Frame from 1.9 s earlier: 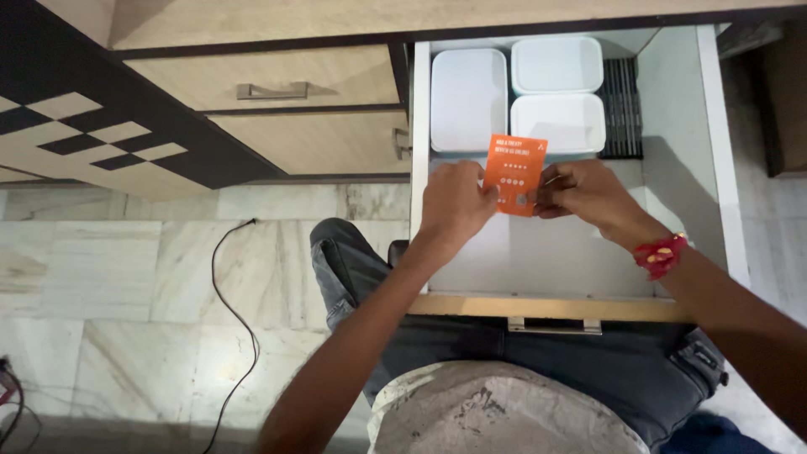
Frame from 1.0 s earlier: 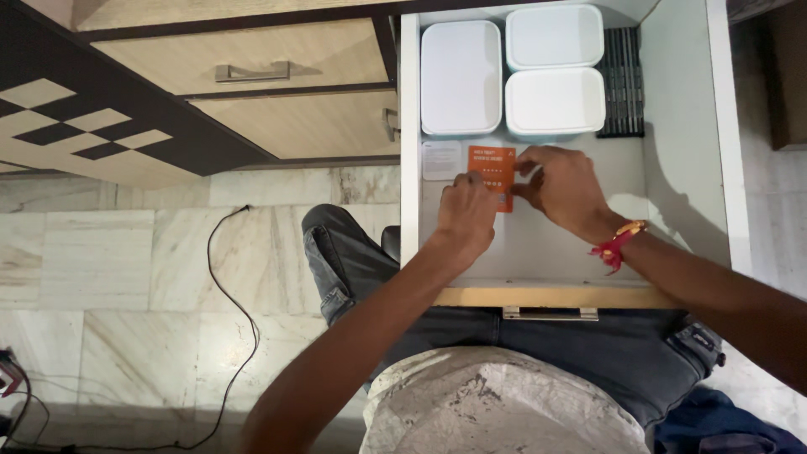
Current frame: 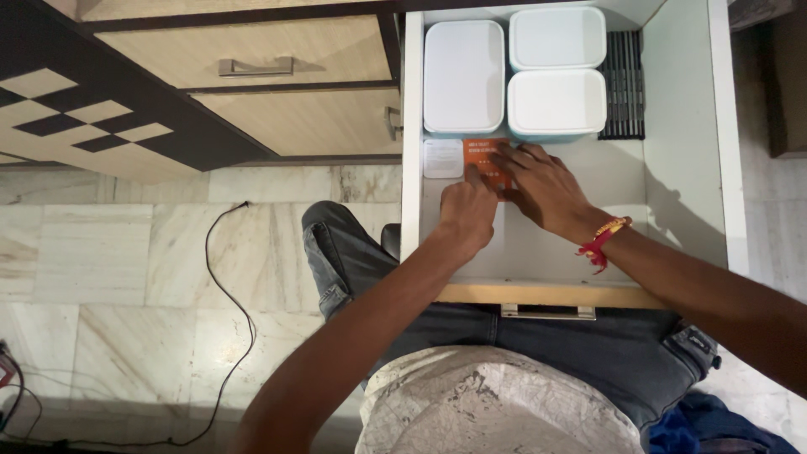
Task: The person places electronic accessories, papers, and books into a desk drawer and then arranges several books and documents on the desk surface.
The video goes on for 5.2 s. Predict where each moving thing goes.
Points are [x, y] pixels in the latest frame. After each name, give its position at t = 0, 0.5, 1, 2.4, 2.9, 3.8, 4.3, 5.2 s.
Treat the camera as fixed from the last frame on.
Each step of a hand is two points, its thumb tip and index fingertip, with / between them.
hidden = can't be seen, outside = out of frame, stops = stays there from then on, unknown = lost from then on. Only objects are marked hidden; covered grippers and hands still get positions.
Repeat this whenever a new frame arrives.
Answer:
yellow card: hidden hidden outside outside outside outside [534, 109] [531, 158]
left hand: [478, 226]/[473, 193] [479, 226]/[473, 203] [501, 177]/[499, 161] outside outside outside [504, 116]/[496, 98] [504, 224]/[511, 195]
right hand: [503, 196]/[495, 154] [503, 197]/[496, 153] [517, 151]/[504, 125] outside outside outside [559, 120]/[564, 113] [545, 170]/[551, 151]

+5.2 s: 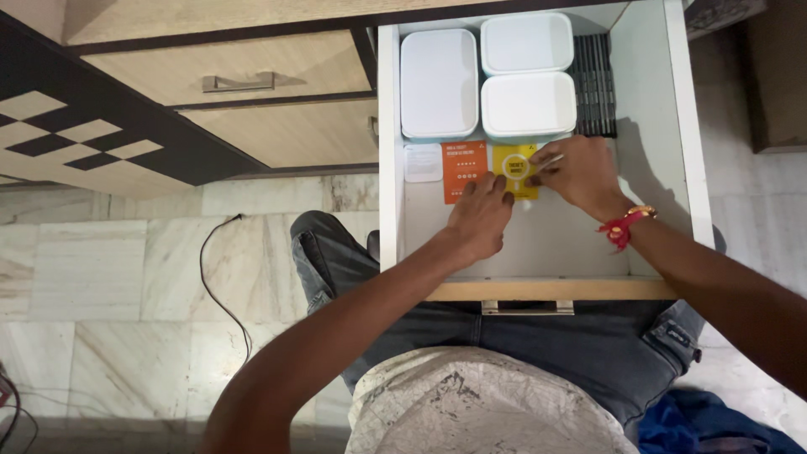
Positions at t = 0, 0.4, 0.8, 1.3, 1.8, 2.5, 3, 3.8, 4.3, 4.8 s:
yellow card: [514, 170] [512, 173] [513, 174] [511, 171] [513, 170] [522, 172] [525, 185] stops
left hand: [493, 233]/[498, 206] [492, 239]/[498, 207] [491, 237]/[495, 211] [488, 234]/[497, 204] [492, 235]/[494, 202] [497, 233]/[506, 202] outside outside outside outside
right hand: [529, 181]/[534, 163] [525, 196]/[523, 168] [525, 194]/[522, 164] [528, 190]/[518, 165] [533, 189]/[519, 162] [545, 190]/[532, 164] [481, 35]/[480, 26] outside outside outside

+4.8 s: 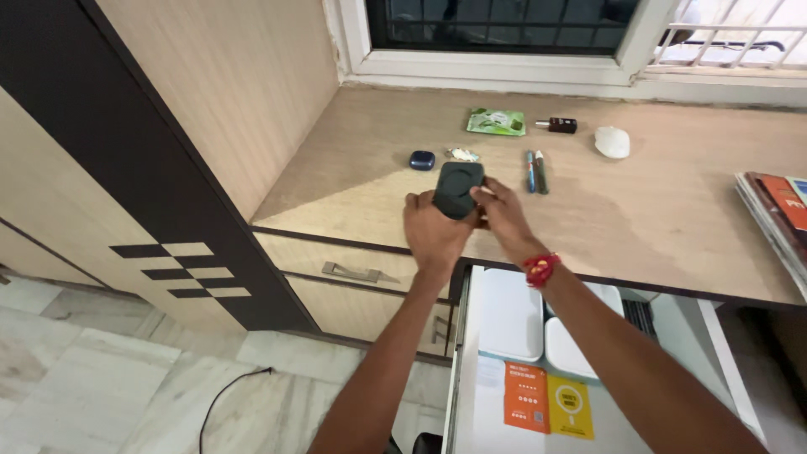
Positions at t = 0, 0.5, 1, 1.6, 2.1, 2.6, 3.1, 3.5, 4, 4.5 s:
dark green power bank: [458, 189] [559, 188] [587, 216] [623, 246] [644, 265] [668, 297] [682, 341] [699, 383] [691, 431] [682, 444]
left hand: [480, 208]/[448, 201] [534, 200]/[528, 181] [559, 223]/[553, 207] [589, 249]/[579, 236] [607, 264]/[601, 248] [632, 295]/[624, 281] [642, 334]/[632, 326] [657, 375]/[648, 366] [655, 419]/[649, 417] [656, 436]/[646, 427]
right hand: [474, 190]/[467, 185] [582, 189]/[572, 163] [611, 217]/[604, 188] [645, 251]/[646, 212] [663, 271]/[668, 232] [684, 303]/[687, 263] [686, 364]/[696, 297] [693, 432]/[705, 344] outside/[680, 391] outside/[691, 420]

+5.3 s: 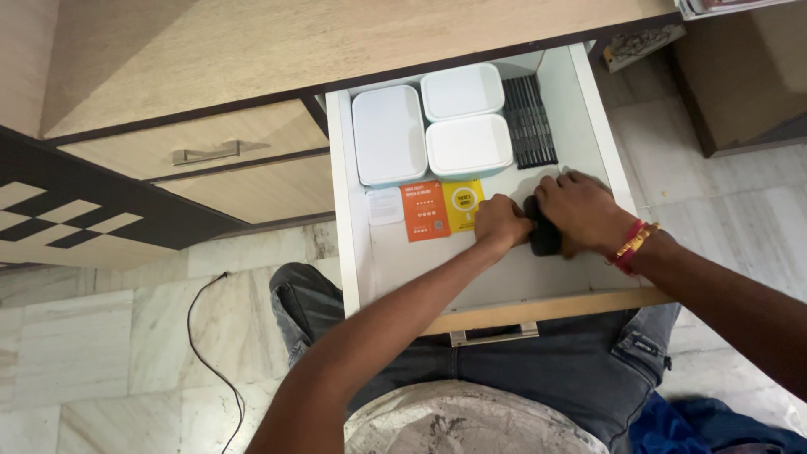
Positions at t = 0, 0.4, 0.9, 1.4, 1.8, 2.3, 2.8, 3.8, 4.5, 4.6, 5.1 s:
dark green power bank: [543, 227] [561, 235] [561, 235] [561, 235] [561, 235] [559, 236] [552, 247] [580, 275] stops
left hand: [533, 226]/[524, 226] [537, 223]/[526, 226] [530, 212]/[522, 218] [527, 213]/[519, 213] [523, 196]/[515, 195] [540, 240]/[522, 206] [535, 255]/[524, 225] [533, 238]/[533, 208] [321, 70]/[326, 64] [293, 60]/[299, 54] [266, 10]/[263, 4]
right hand: [569, 250]/[547, 198] [575, 213]/[545, 196] [565, 175]/[549, 177] [566, 169]/[555, 170] [559, 177]/[553, 170] [572, 243]/[552, 200] [560, 229]/[544, 213] [559, 214]/[543, 179] [394, 92]/[393, 61] [376, 78]/[377, 47] [324, 11]/outside

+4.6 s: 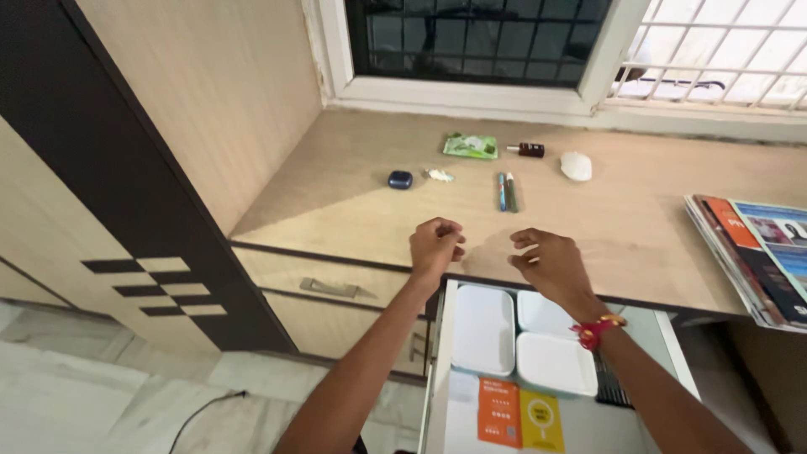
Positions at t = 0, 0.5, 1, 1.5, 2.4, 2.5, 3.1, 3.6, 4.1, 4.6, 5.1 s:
white and teal figurine keychain: [439, 175] [439, 175] [436, 177] [450, 191] [596, 281] [614, 310] [622, 352] [575, 328] [566, 325] [560, 324] [558, 324]
left hand: [456, 232]/[460, 229] [437, 198]/[436, 194] [427, 194]/[428, 184] [437, 187]/[430, 164] [584, 292]/[584, 268] [603, 319]/[600, 294] [611, 346]/[610, 347] [562, 320]/[565, 316] [552, 315]/[551, 313] [553, 326]/[546, 311] [548, 330]/[545, 308]
right hand: [512, 260]/[516, 241] [475, 209]/[479, 192] [436, 179]/[438, 160] [451, 192]/[451, 175] [612, 295]/[608, 268] [631, 320]/[629, 294] [638, 364]/[636, 339] [594, 339]/[588, 316] [578, 336]/[574, 311] [570, 334]/[572, 313] [570, 341]/[571, 312]

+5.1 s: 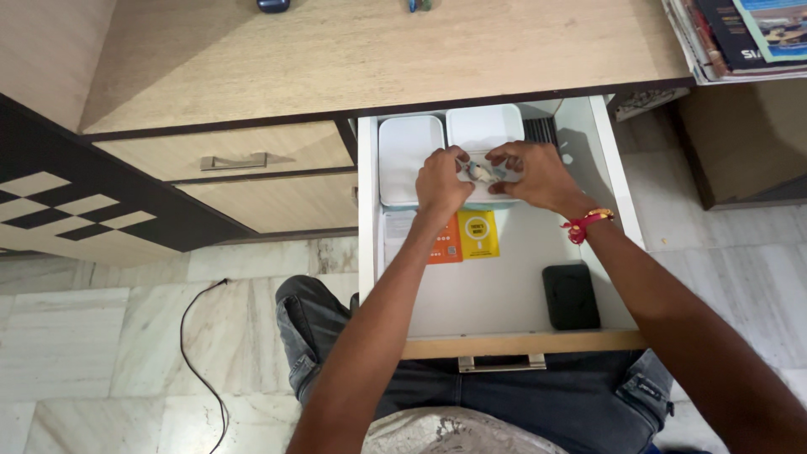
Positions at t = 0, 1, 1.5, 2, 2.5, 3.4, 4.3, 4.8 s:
left hand: [471, 184]/[466, 160] [464, 175]/[471, 162] [463, 166]/[471, 164] [468, 178]/[475, 155] [464, 180]/[476, 154] [473, 177]/[477, 147] [384, 47]/[385, 46] [415, 16]/outside
right hand: [492, 193]/[493, 160] [490, 182]/[489, 158] [495, 183]/[496, 162] [491, 181]/[492, 153] [487, 184]/[492, 154] [489, 184]/[502, 146] [482, 54]/[485, 37] [433, 7]/outside

